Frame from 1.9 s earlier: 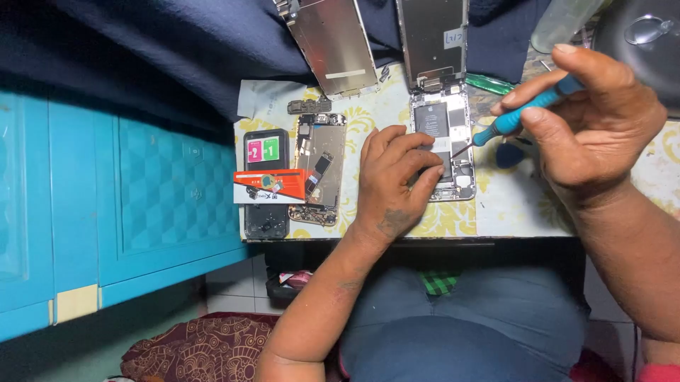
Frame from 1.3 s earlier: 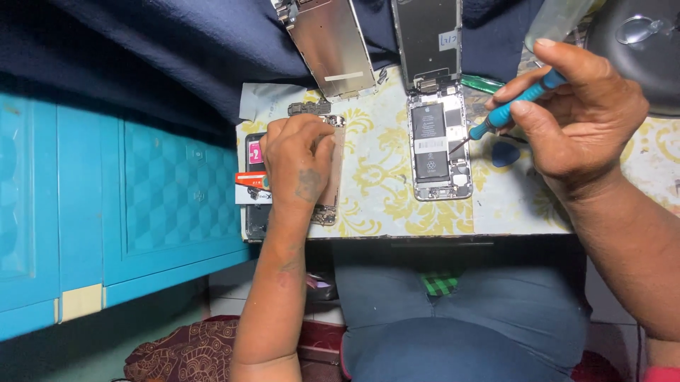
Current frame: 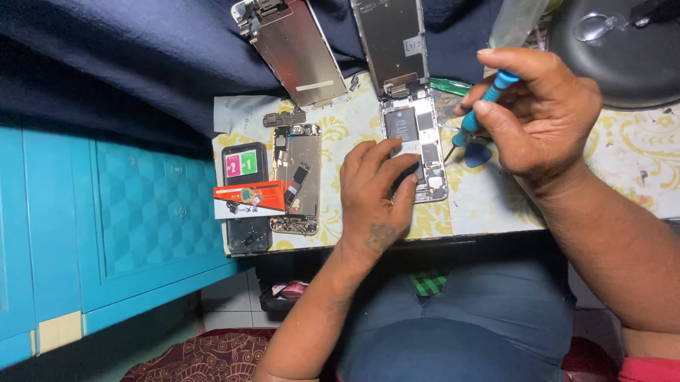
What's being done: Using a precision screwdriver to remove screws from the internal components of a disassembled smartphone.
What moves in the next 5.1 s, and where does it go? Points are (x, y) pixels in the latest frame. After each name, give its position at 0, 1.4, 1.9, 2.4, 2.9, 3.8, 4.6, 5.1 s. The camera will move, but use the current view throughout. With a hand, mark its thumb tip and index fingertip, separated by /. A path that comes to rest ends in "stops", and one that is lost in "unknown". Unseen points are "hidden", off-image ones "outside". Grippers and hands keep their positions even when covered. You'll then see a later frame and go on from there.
blue precision screwdriver: (475, 119) (465, 125) (462, 130) (460, 143) (457, 143) (450, 155) (448, 150) (443, 155)
left hand: (411, 175)/(413, 158) (433, 189)/(428, 155) stops
right hand: (477, 99)/(484, 54) (468, 110)/(467, 75) (465, 116)/(464, 84) (445, 148)/(428, 151) (437, 153)/(430, 150) (442, 145)/(435, 140) (477, 148)/(429, 122) (471, 147)/(427, 141)

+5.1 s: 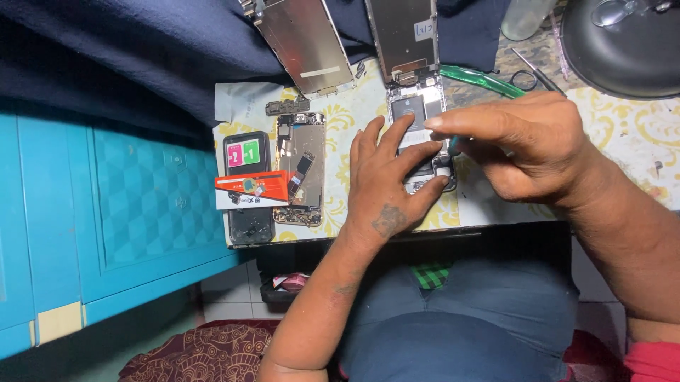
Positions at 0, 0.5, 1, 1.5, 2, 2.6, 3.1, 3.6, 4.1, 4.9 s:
blue precision screwdriver: (456, 142) (456, 154) (480, 129) (458, 143) (460, 141) (469, 124) (458, 142) (464, 140) (467, 125) (463, 141)
left hand: (443, 179)/(436, 146) (442, 179)/(434, 139) (442, 181)/(417, 119) (442, 181)/(417, 119) (442, 181)/(418, 118) (443, 180)/(429, 135) stops
right hand: (485, 134)/(439, 127) (460, 140)/(437, 142) (486, 139)/(448, 140) (488, 139)/(450, 121) (469, 125)/(451, 119) (471, 121)/(469, 76) (459, 143)/(446, 127) (468, 119)/(456, 116) (467, 126)/(456, 90) (456, 138)/(443, 122)

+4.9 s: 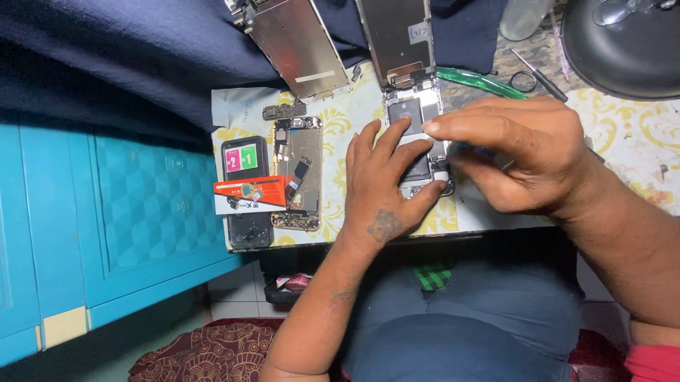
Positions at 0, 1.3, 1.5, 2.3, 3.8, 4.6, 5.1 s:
blue precision screwdriver: (457, 149) (468, 134) (470, 132) (488, 110) (490, 131) stops
left hand: (442, 184)/(428, 144) (440, 184)/(428, 142) (440, 183)/(428, 143) (439, 185)/(429, 159) (449, 189)/(436, 142) (439, 182)/(430, 164) (435, 177)/(431, 171)
right hand: (450, 145)/(436, 129) (463, 130)/(456, 112) (464, 129)/(460, 107) (506, 88)/(518, 31) (490, 121)/(519, 86) (506, 114)/(542, 74) (501, 115)/(536, 75)

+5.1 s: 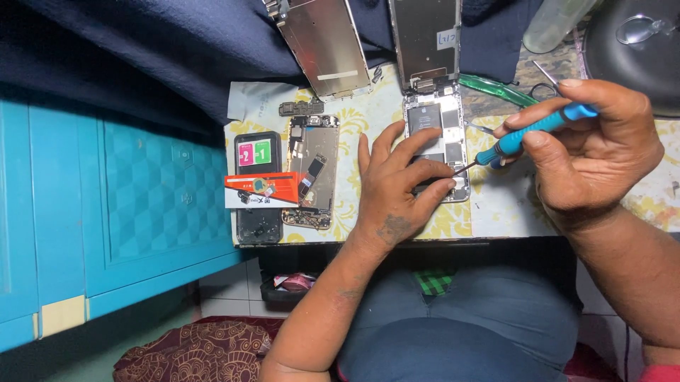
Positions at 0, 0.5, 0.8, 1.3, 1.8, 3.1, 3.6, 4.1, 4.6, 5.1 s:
blue precision screwdriver: (514, 141) (514, 141) (513, 142) (528, 132) (528, 131) (502, 150) (493, 150) (488, 148) (483, 152) (474, 154)
left hand: (452, 182)/(448, 176) (456, 188)/(447, 176) (450, 181)/(446, 180) (344, 151)/(345, 149) (324, 140)/(329, 140) (453, 192)/(440, 157) stops
right hand: (527, 124)/(566, 86) (530, 123)/(568, 84) (529, 123)/(566, 86) (545, 112)/(586, 74) (543, 110)/(582, 71) (508, 138)/(537, 106) (495, 138)/(521, 108) (492, 137)/(514, 108) (485, 145)/(501, 120) (457, 171)/(445, 160)

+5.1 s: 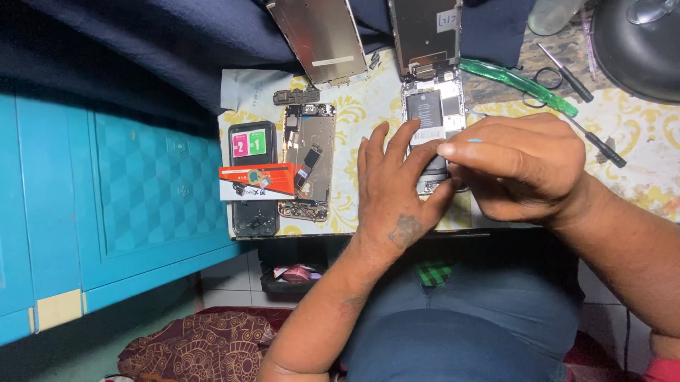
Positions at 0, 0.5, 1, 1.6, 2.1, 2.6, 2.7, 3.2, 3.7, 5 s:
blue precision screwdriver: (474, 142) (480, 121) (478, 122) (462, 149) (457, 154) (468, 140) (469, 138) (470, 144) (469, 140) (474, 145)
right hand: (456, 160)/(443, 149) (457, 131)/(456, 125) (461, 137)/(450, 134) (459, 137)/(443, 129) (465, 140)/(449, 137) (498, 147)/(458, 110) (497, 150)/(462, 111) (485, 134)/(453, 115) (483, 147)/(454, 109) (484, 143)/(465, 101)

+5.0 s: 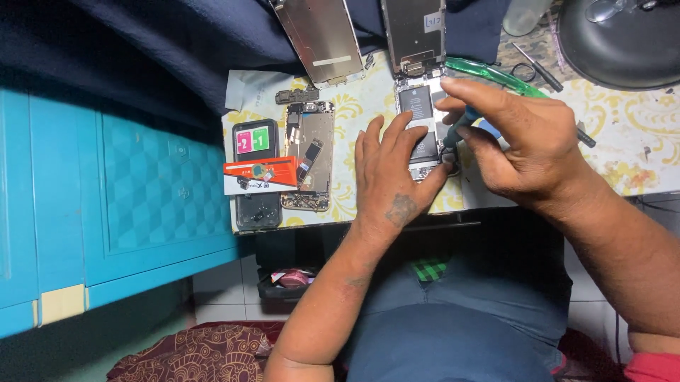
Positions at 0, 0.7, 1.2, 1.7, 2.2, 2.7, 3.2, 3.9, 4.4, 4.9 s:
blue precision screwdriver: (460, 125) (460, 121) (455, 129) (453, 129) (463, 124) (473, 117) stops
right hand: (469, 125)/(451, 85) (474, 120)/(451, 77) (474, 133)/(441, 102) (482, 141)/(438, 99) (463, 119)/(448, 90) (480, 111)/(469, 69) (478, 111)/(468, 72) (483, 110)/(475, 64) (485, 112)/(470, 66) (485, 111)/(470, 66)

